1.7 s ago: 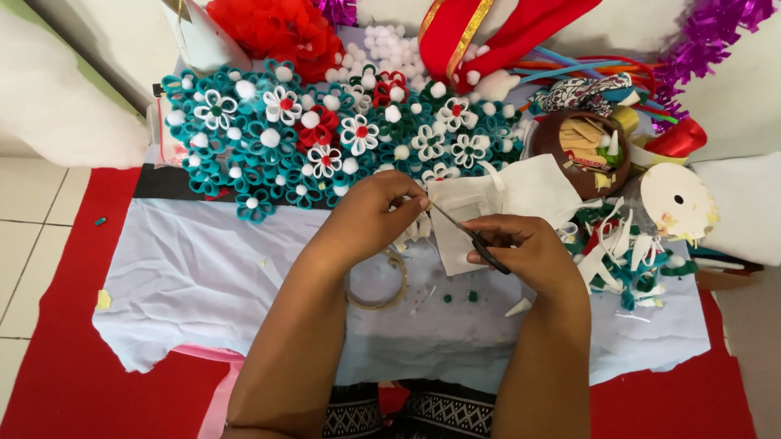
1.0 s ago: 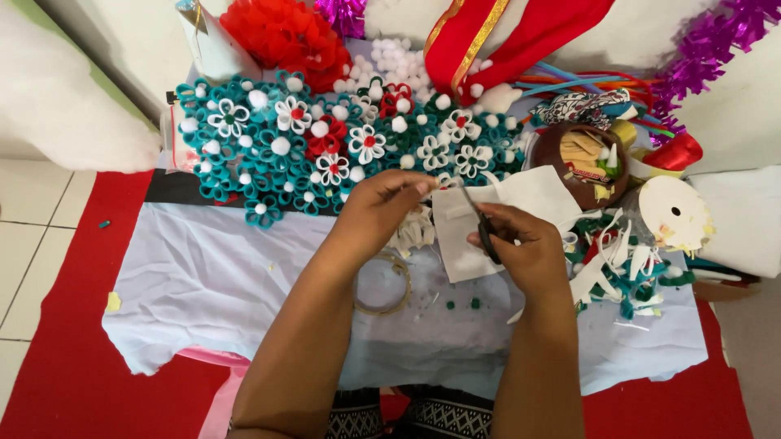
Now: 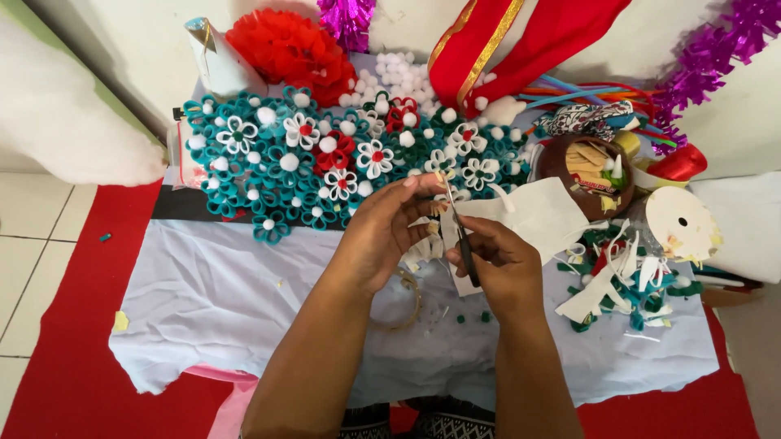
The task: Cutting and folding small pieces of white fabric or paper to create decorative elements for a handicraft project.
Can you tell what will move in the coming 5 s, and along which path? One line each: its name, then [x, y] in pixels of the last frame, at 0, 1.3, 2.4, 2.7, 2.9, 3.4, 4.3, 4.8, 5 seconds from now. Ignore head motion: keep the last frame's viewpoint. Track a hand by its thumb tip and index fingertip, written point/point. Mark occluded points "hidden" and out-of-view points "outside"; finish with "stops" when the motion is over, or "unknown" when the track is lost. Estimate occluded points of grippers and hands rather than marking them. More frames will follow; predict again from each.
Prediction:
black-handled scissors: [463, 239] [471, 245] [465, 282] [480, 291] [524, 274] [568, 263] [582, 255] stops
left hand: [413, 182]/[440, 178] [418, 189]/[450, 188] [376, 175]/[383, 155] [383, 174]/[389, 153] [393, 176]/[397, 162] [418, 190]/[425, 174] [427, 194]/[438, 180] [430, 203]/[440, 189] [439, 209]/[448, 194]
right hand: [448, 254]/[461, 221] [459, 272]/[468, 229] [468, 301]/[456, 276] [482, 295]/[465, 266] [528, 269]/[520, 249] [599, 272]/[582, 253] [523, 204]/[519, 198] [734, 346]/[712, 317] outside/[772, 323]

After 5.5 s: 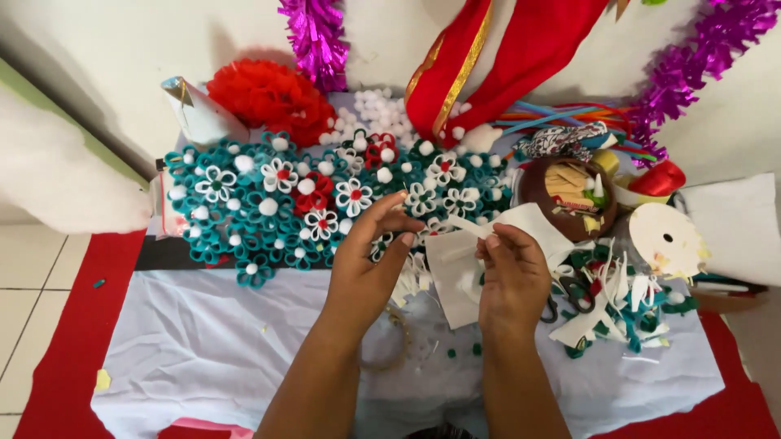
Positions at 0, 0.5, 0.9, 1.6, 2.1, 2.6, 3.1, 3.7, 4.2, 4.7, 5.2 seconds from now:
white felt strip: [471, 227] [495, 219] [472, 235] [472, 242] [470, 239] [466, 242] [462, 245] [438, 242] [457, 260] [461, 258] [452, 247]
left hand: [409, 233]/[405, 194] [400, 234]/[394, 185] [452, 250]/[429, 194] [462, 258]/[445, 203] [456, 246]/[434, 197] [463, 247]/[442, 196] [457, 245]/[417, 182] [433, 249]/[394, 184] [457, 268]/[427, 191] [461, 266]/[434, 198] [454, 255]/[423, 188]
right hand: [492, 238]/[498, 227] [512, 240]/[517, 236] [481, 253]/[485, 258] [477, 258]/[479, 257] [476, 252]/[514, 232] [472, 247]/[506, 227] [469, 251]/[498, 233] [489, 244]/[488, 231] [479, 237]/[471, 238] [483, 245]/[478, 249] [474, 251]/[473, 254]

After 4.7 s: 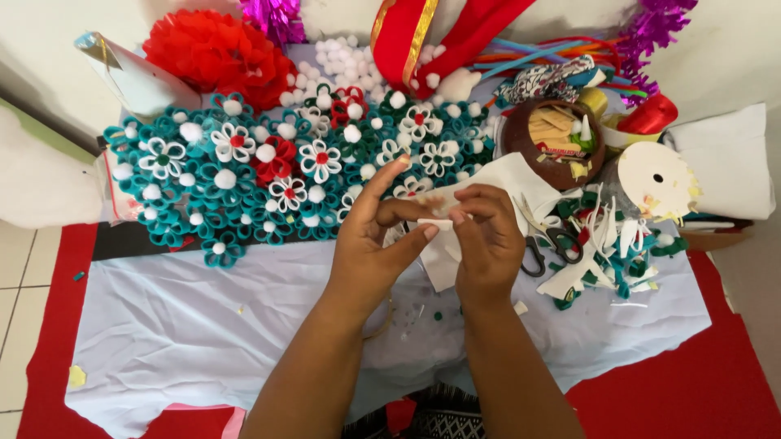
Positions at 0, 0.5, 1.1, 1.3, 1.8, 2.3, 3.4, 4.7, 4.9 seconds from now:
white felt strip: [436, 223] [421, 210] [421, 216] [421, 218] [421, 212] [425, 213] [421, 220] [413, 239] [397, 216]
left hand: [437, 232]/[402, 160] [429, 220]/[389, 150] [432, 224]/[396, 152] [432, 226]/[395, 151] [428, 213]/[386, 147] [425, 213]/[397, 156] [423, 216]/[426, 186] [433, 241]/[435, 194] [420, 217]/[402, 175]
right hand: [460, 208]/[455, 212] [450, 215]/[450, 218] [447, 214]/[447, 216] [445, 215]/[441, 215] [440, 213]/[442, 208] [433, 214]/[432, 212] [438, 215]/[431, 217] [444, 235]/[444, 238] [452, 208]/[447, 207]

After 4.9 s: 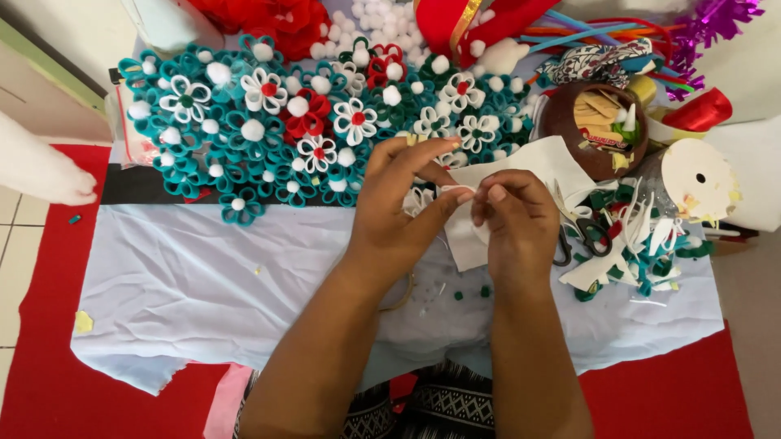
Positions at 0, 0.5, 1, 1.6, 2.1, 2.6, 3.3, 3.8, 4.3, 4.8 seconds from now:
white felt strip: [459, 189] [476, 188] [457, 186] [404, 208] [410, 210] hidden hidden hidden hidden hidden
white felt strip: hidden hidden hidden hidden [463, 195] [463, 195] [470, 192] [495, 180] [476, 174] [479, 192]
left hand: [468, 194]/[456, 146] [465, 190]/[465, 151] [443, 169]/[443, 139] [363, 160]/[349, 137] [376, 160]/[376, 141] [403, 160]/[416, 141] [423, 166]/[439, 153] [460, 185]/[454, 172] [462, 187]/[463, 150] [462, 197]/[451, 132]
right hand: [494, 188]/[487, 186] [481, 190]/[473, 192] [470, 188]/[466, 188] [412, 209]/[417, 203] [468, 191]/[468, 181] [489, 193]/[482, 184] [486, 189]/[476, 186] [493, 193]/[490, 189] [480, 184]/[476, 186] [474, 191]/[467, 196]

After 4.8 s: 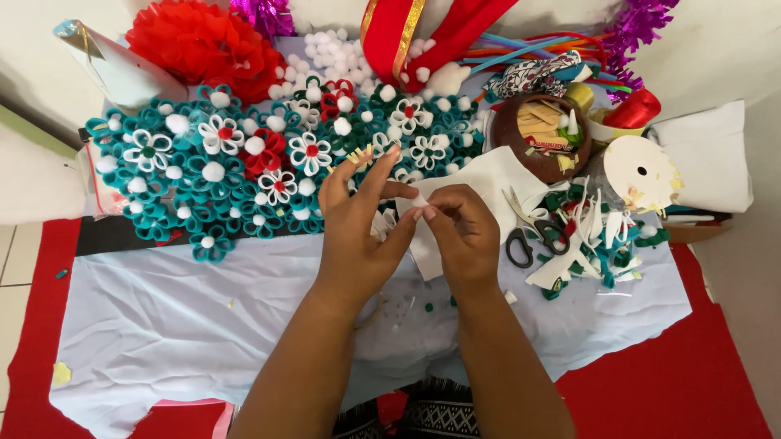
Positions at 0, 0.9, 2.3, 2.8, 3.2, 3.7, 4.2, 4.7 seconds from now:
white felt strip: [420, 202] [409, 197] [417, 202] [404, 207] [404, 201] [403, 202] [421, 203] [420, 205]
left hand: [418, 209]/[395, 151] [399, 200]/[365, 151] [418, 209]/[409, 160] [410, 207]/[409, 163] [409, 203]/[403, 162] [406, 203]/[406, 163] [415, 219]/[423, 174] [412, 214]/[422, 176]
right hand: [431, 203]/[425, 207] [444, 204]/[428, 202] [438, 202]/[432, 206] [426, 206]/[420, 211] [428, 200]/[419, 202] [424, 202]/[415, 205] [447, 190]/[430, 195] [441, 196]/[432, 201]

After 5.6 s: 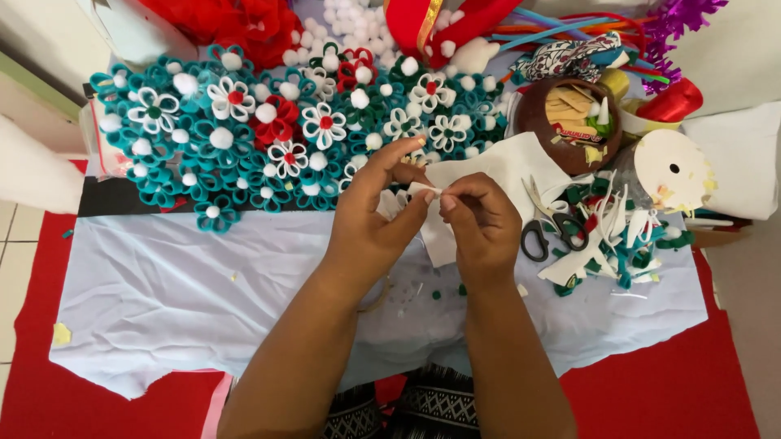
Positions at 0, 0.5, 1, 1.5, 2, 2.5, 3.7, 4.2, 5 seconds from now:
white felt strip: [425, 189] [426, 190] [425, 192] [427, 198] [426, 197] [428, 196] [435, 205] [431, 204] [437, 218]
left hand: [427, 191]/[419, 139] [427, 191]/[420, 138] [429, 197]/[423, 141] [433, 204]/[428, 153] [431, 199]/[431, 152] [431, 200]/[428, 154] [431, 200]/[436, 164] [441, 209]/[433, 154] [448, 223]/[432, 141]
right hand: [448, 194]/[446, 196] [446, 191]/[444, 194] [445, 191]/[442, 191] [439, 203]/[437, 200] [442, 200]/[440, 200] [449, 199]/[442, 197] [445, 198]/[436, 200] [443, 205]/[431, 208] [438, 226]/[445, 224]

